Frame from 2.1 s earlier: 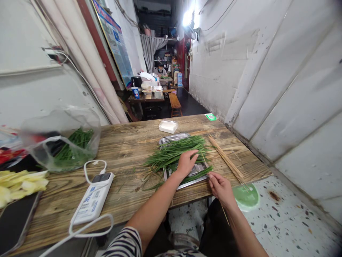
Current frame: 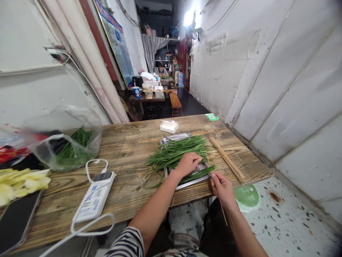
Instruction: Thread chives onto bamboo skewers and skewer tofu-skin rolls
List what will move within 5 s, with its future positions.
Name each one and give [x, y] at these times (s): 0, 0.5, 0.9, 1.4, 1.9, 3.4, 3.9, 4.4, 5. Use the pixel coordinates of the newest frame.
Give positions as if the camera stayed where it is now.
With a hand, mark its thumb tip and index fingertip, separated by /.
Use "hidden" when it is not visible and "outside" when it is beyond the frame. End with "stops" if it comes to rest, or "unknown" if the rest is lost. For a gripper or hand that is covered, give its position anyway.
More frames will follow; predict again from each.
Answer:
green chive stalk: hidden [199, 158] [199, 156] [199, 155] [198, 154] [198, 154] [199, 157] [207, 161] hidden
left hand: [202, 161]/[205, 163] [203, 163]/[202, 163] [198, 156]/[201, 154] [200, 154]/[201, 155] [198, 154]/[200, 154] [199, 154]/[201, 153] [202, 156]/[203, 155] [206, 162]/[207, 162] [195, 158]/[195, 159]

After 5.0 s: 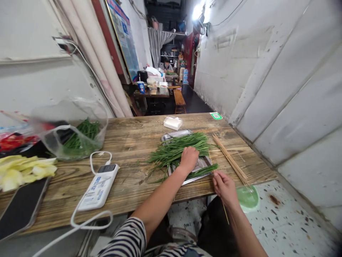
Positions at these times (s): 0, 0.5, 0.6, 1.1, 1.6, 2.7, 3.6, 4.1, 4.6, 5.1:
green chive stalk: hidden hidden [197, 151] [202, 153] [202, 153] [206, 163] hidden hidden hidden hidden
left hand: [198, 156]/[197, 157] [199, 155]/[198, 156] [199, 156]/[198, 157] [203, 154]/[205, 153] [202, 152]/[205, 152] [206, 161]/[209, 162] [198, 155]/[197, 157] [200, 153]/[203, 152] stops

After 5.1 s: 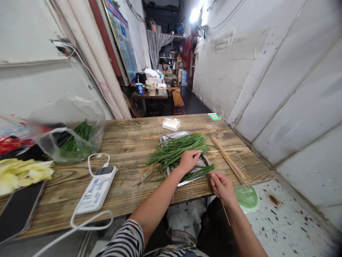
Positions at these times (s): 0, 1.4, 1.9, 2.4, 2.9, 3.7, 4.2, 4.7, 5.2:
green chive stalk: hidden hidden [199, 153] [200, 154] [200, 153] [200, 153] [207, 164] hidden hidden
left hand: [200, 154]/[203, 152] [195, 157]/[195, 158] [200, 154]/[200, 157] [201, 154]/[203, 153] [200, 153]/[203, 152] [200, 153]/[203, 153] [208, 165]/[211, 168] [196, 159]/[195, 159] [196, 153]/[194, 155]

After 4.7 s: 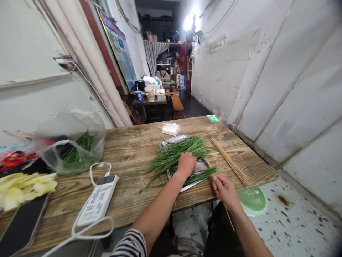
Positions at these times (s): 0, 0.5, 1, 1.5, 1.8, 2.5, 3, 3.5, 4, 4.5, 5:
bamboo skewer with chives: [212, 172] [212, 173] [212, 172] [216, 156] [203, 156] [208, 169] stops
left hand: [197, 162]/[195, 162] [196, 157]/[194, 158] [190, 159]/[193, 148] [198, 177]/[199, 157] [162, 180]/[163, 176] [196, 153]/[195, 156] [195, 153]/[194, 153] [195, 152]/[195, 154] [197, 155]/[201, 156] stops
right hand: [213, 177]/[210, 176] [213, 177]/[210, 176] [213, 176]/[210, 177] [218, 165]/[212, 163] [207, 163]/[202, 165] [209, 172]/[204, 174] stops

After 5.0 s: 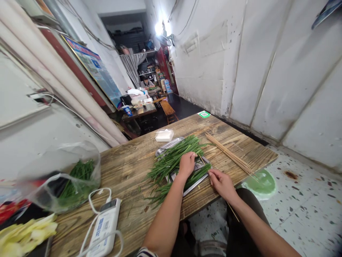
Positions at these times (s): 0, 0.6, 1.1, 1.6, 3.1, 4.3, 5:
left hand: [194, 154]/[198, 156] [196, 154]/[198, 155] [196, 154]/[199, 154] [197, 155]/[201, 156] [186, 152]/[186, 155] [193, 154]/[195, 154] [195, 155]/[195, 152]

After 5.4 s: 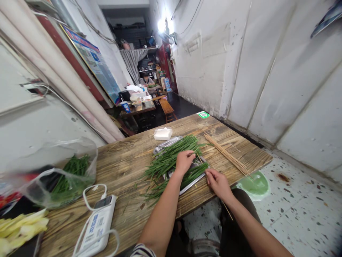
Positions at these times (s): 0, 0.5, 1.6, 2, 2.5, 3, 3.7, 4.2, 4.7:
green chive stalk: [194, 154] [194, 154] [196, 157] [195, 155] [195, 155] [194, 155] [201, 163] hidden hidden
left hand: [194, 155]/[196, 153] [194, 155]/[196, 153] [197, 157]/[199, 158] [195, 155]/[198, 154] [194, 155]/[198, 158] [193, 155]/[198, 157] [198, 164]/[204, 162] [187, 152]/[188, 151] [188, 152]/[189, 153]

